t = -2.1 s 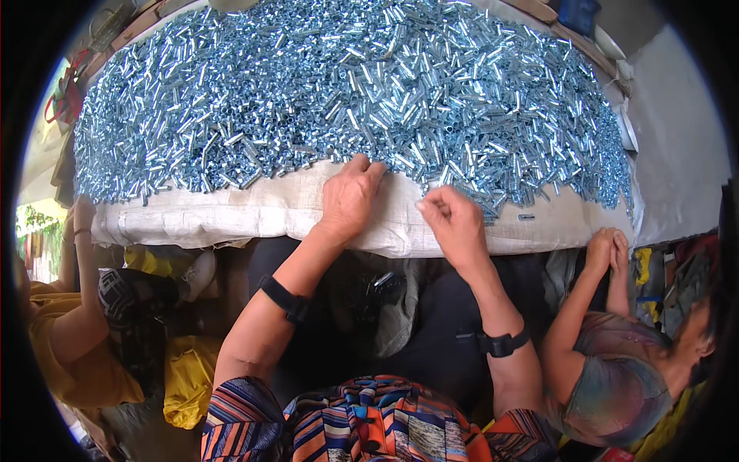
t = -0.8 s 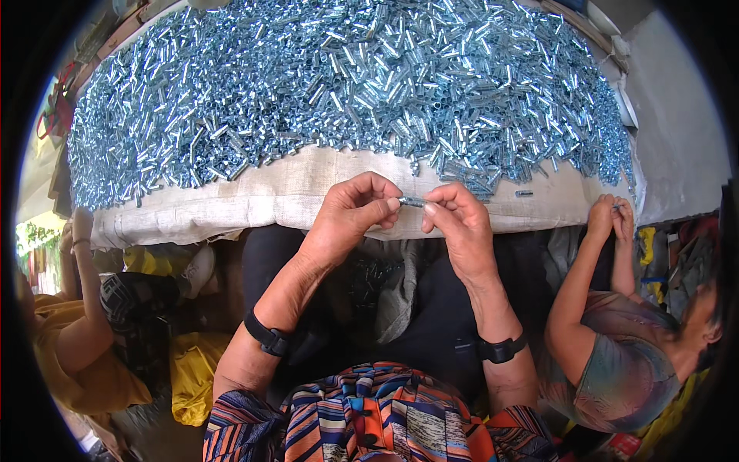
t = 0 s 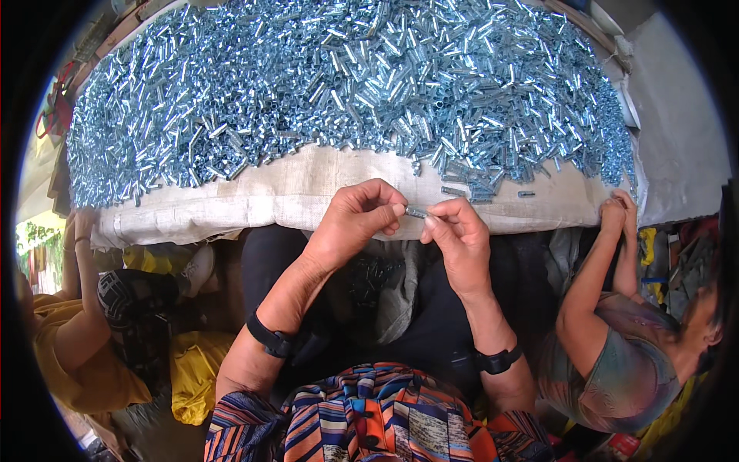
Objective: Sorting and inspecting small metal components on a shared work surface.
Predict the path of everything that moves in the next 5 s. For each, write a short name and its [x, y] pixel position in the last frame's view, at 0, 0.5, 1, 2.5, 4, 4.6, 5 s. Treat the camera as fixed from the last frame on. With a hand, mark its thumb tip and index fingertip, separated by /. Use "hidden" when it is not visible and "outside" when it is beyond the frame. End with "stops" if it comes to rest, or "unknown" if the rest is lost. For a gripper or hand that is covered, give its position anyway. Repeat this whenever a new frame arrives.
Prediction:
silver-blue metal sleeve: hidden hidden hidden [429, 142] [416, 205] [419, 207] [413, 199]
left hand: [402, 208]/[403, 208] [408, 202]/[409, 198] [369, 165]/[371, 156] [364, 180]/[367, 179] [398, 209]/[401, 205] [400, 212]/[403, 203] [392, 201]/[391, 196]
right hand: [429, 219]/[429, 215] [426, 204]/[431, 204] [415, 201]/[426, 204] [427, 148]/[430, 140] [431, 205]/[431, 204] [431, 208]/[432, 206] [405, 199]/[417, 194]

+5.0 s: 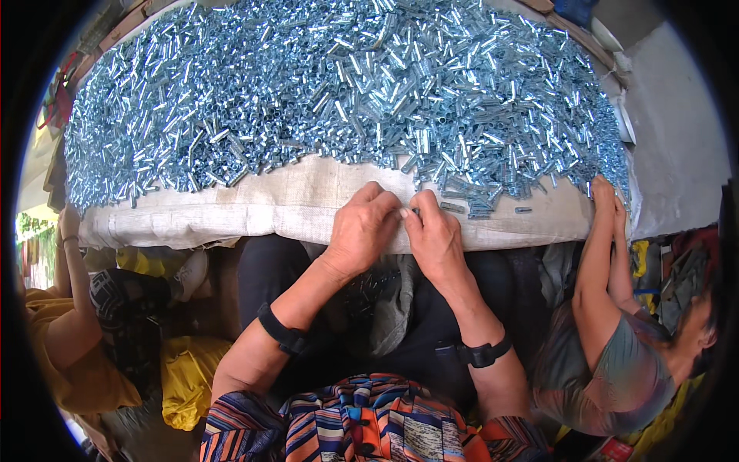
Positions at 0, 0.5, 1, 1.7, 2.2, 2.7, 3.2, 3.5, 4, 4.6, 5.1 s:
silver-blue metal sleeve: [413, 211] [389, 256] hidden hidden hidden hidden hidden hidden hidden hidden hidden
silver-blue metal sleeve: hidden hidden hidden [416, 193] [404, 213] [409, 217] [404, 209] [388, 246] hidden hidden hidden
small metal plug: hidden hidden hidden [379, 195] [391, 209] hidden hidden hidden hidden hidden hidden
silver-blue metal sleeve: hidden hidden hidden hidden hidden hidden hidden hidden hidden [432, 187] [410, 214]
left hand: [392, 213]/[391, 208] [374, 177]/[372, 169] [386, 169]/[383, 165] [380, 203]/[383, 197] [386, 211]/[390, 206] [394, 221]/[397, 213] [389, 215]/[393, 207] [380, 205]/[385, 191] [406, 189]/[409, 181] [394, 188]/[386, 182] [395, 208]/[400, 207]
right hand: [405, 212]/[417, 207] [405, 215]/[412, 218] [414, 171]/[412, 161] [434, 187]/[423, 181] [421, 214]/[418, 213] [418, 219]/[419, 220] [400, 209]/[409, 208] [406, 219]/[413, 221] [442, 174]/[443, 164] [436, 188]/[442, 183] [418, 222]/[418, 219]

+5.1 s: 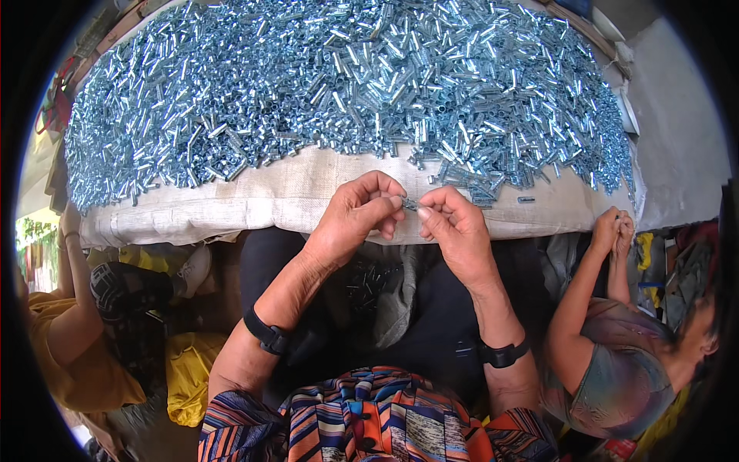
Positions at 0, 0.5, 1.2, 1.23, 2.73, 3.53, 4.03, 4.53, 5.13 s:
silver-blue metal sleeve: [411, 204] [414, 212] [415, 222] [414, 222] hidden hidden hidden hidden hidden
silver-blue metal sleeve: hidden hidden hidden hidden hidden hidden [428, 182] [421, 207] [414, 206]
small metal plug: hidden hidden hidden hidden hidden hidden [398, 177] [409, 205] hidden
left hand: [396, 199]/[401, 197] [396, 202]/[403, 204] [399, 212]/[402, 214] [400, 213]/[402, 215] [391, 199]/[389, 193] [400, 166]/[404, 158] [394, 186]/[392, 180] [402, 203]/[404, 202] [399, 210]/[399, 204]
right hand: [419, 213]/[420, 209] [424, 219]/[424, 213] [433, 222]/[426, 225] [433, 223]/[426, 226] [404, 191]/[415, 190] [432, 161]/[431, 153] [438, 177]/[437, 172] [436, 206]/[435, 204] [408, 206]/[419, 203]

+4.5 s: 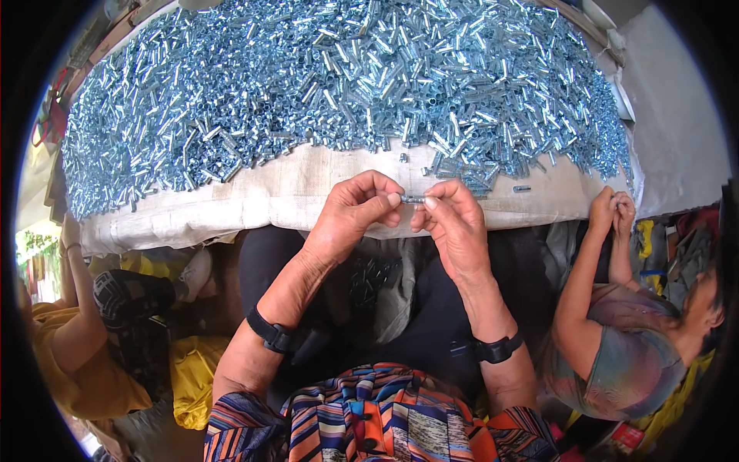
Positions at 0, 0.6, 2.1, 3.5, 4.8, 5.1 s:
silver-blue metal sleeve: hidden hidden [415, 212] [407, 195] hidden hidden
small metal plug: [404, 157] [404, 157] [409, 206] hidden hidden hidden
right hand: [429, 198]/[428, 196] [402, 200]/[413, 197] [414, 223]/[413, 199] [403, 197]/[415, 195] [417, 206]/[420, 205] [417, 203]/[419, 202]

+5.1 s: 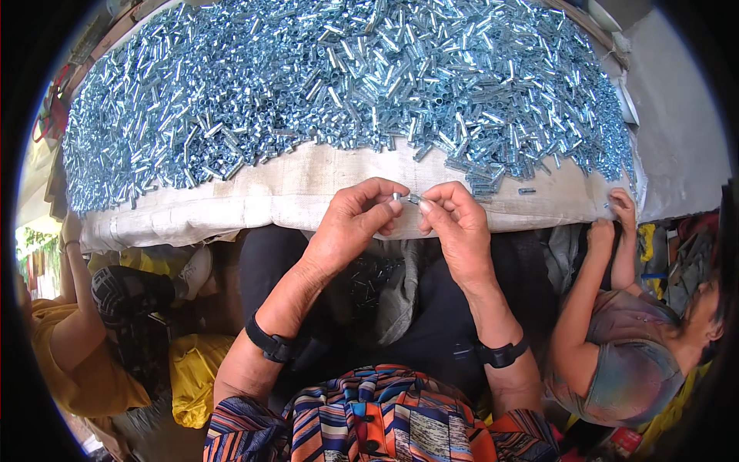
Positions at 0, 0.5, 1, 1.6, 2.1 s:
left hand: [397, 207]/[405, 195] [395, 205]/[403, 202] [405, 208]/[408, 206] [372, 183]/[374, 173] [384, 158]/[371, 150]
right hand: [422, 203]/[425, 202] [423, 210]/[423, 211] [429, 203]/[427, 204] [406, 197]/[418, 195] [413, 159]/[431, 147]

